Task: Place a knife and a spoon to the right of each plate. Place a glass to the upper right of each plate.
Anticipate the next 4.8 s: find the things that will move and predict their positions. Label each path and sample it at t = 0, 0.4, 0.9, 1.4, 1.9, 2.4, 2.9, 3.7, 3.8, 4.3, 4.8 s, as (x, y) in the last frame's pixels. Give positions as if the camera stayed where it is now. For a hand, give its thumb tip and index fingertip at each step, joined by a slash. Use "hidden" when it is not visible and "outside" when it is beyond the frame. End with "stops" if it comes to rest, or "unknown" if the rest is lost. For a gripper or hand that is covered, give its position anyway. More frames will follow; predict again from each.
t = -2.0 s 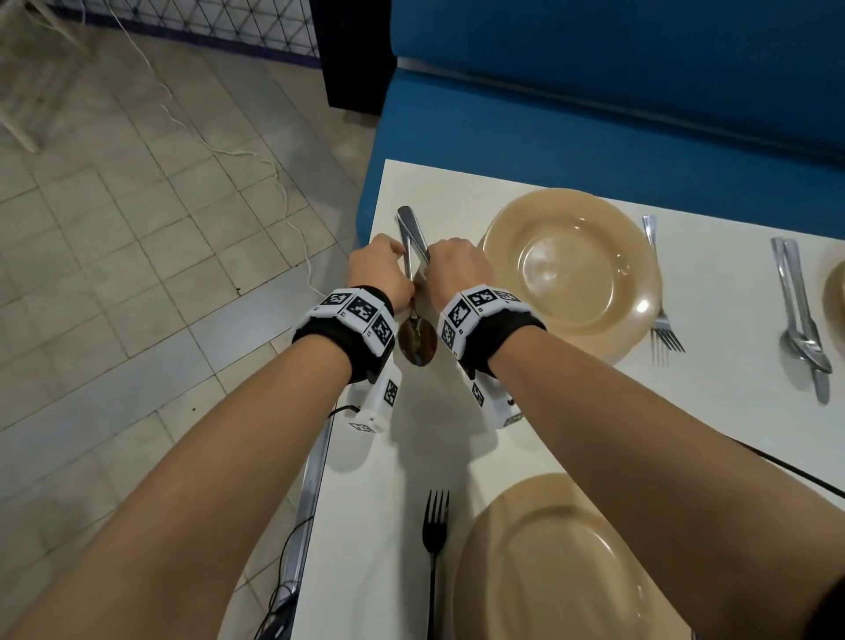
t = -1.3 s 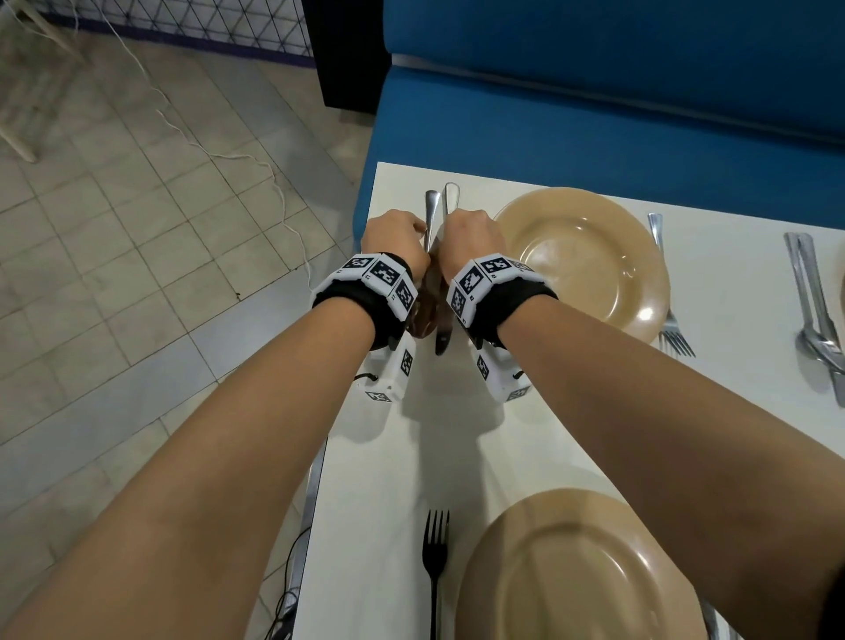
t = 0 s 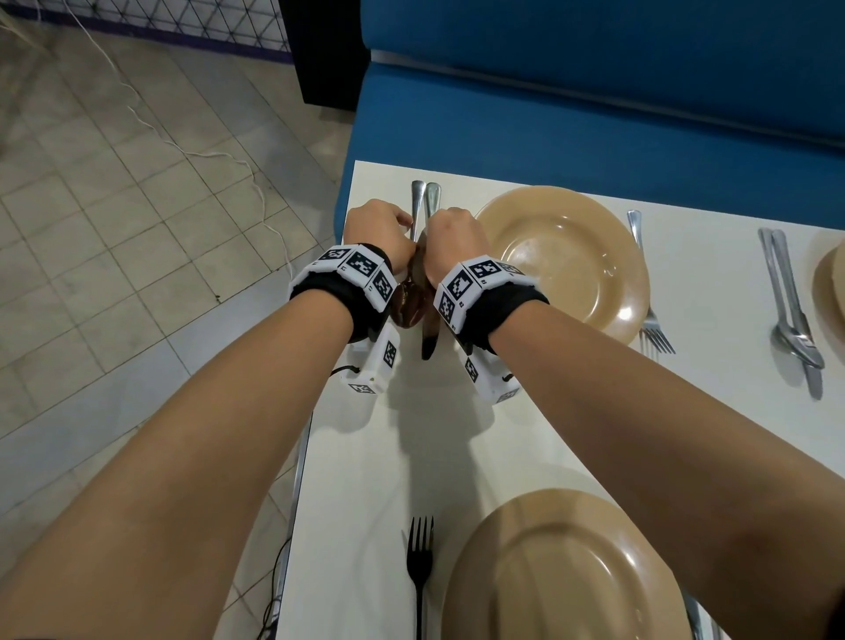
clear drinking glass: hidden hidden hidden outside outside outside outside (592, 371) (545, 370) (476, 351) (484, 343)
clear drinking glass: hidden hidden hidden outside outside outside outside (733, 353) (688, 358) (643, 386) (653, 421)
left hand: (410, 242)/(411, 218) (404, 238)/(406, 219) (671, 216)/(647, 172) outside outside outside outside (712, 438)/(634, 368) (651, 438)/(568, 363) (538, 418)/(492, 348) (541, 401)/(486, 327)
right hand: (437, 231)/(434, 230) (435, 224)/(440, 224) (726, 212)/(767, 169) outside outside outside outside (810, 437)/outside (747, 436)/(784, 363) (666, 449)/(707, 383) (676, 501)/(709, 418)

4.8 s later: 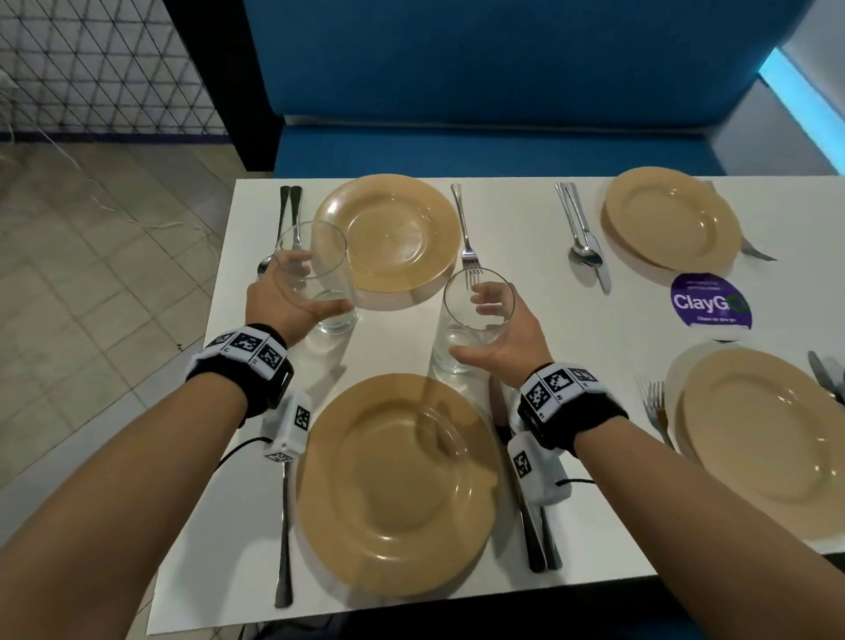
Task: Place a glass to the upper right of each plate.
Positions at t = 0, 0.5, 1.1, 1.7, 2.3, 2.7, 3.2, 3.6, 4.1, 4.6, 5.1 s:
clear drinking glass: (322, 277) (318, 279) (310, 272) (310, 273) (310, 272) (294, 282) stops
clear drinking glass: (469, 321) (467, 330) (467, 330) (466, 329) (467, 327) (457, 338) stops
clear drinking glass: outside outside outside outside outside outside outside outside outside outside (719, 247)
clear drinking glass: outside outside outside outside outside outside outside outside outside outside (842, 270)
left hand: (354, 302)/(312, 259) (351, 301)/(306, 263) (345, 294)/(301, 256) (347, 296)/(300, 260) (353, 293)/(264, 235) (495, 282)/(416, 204) outside outside outside outside (796, 265)/(740, 227)
right hand: (452, 349)/(473, 292) (450, 361)/(473, 303) (452, 361)/(471, 301) (453, 360)/(473, 300) (453, 361)/(478, 293) (557, 303)/(574, 237) outside outside outside outside outside

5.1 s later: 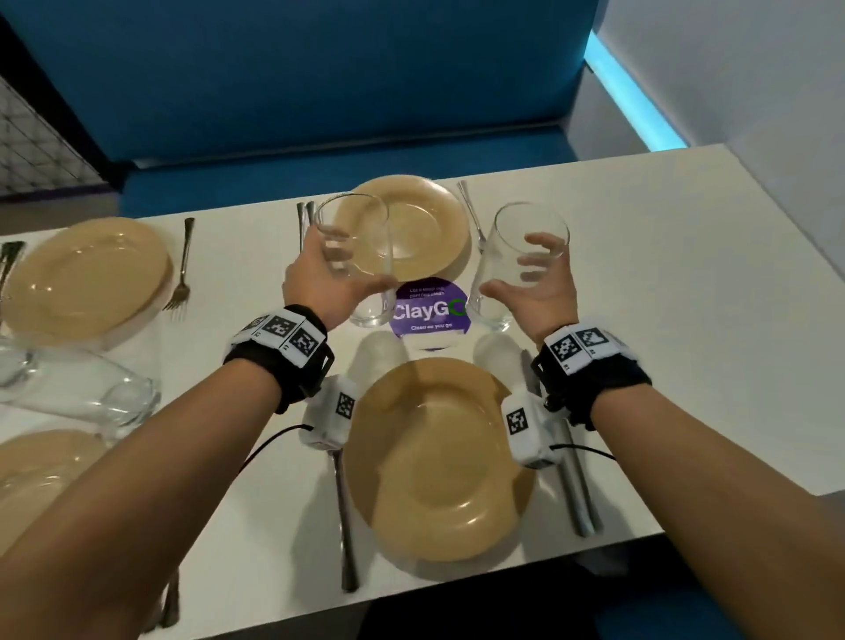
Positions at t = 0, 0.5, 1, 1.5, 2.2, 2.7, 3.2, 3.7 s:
clear drinking glass: (362, 259) (357, 277) (356, 276) (353, 275) (348, 268) (345, 267) stops
clear drinking glass: (516, 264) (507, 301) (507, 308) stops
left hand: (400, 272)/(352, 238) (383, 297)/(345, 258) (380, 292)/(338, 254) (377, 291)/(336, 254) (372, 283)/(327, 248) (369, 282)/(324, 247) (359, 281)/(319, 245) (360, 284)/(318, 247)
right hand: (481, 284)/(524, 240) (479, 320)/(515, 275) (482, 328)/(512, 283) (485, 339)/(511, 290) stops

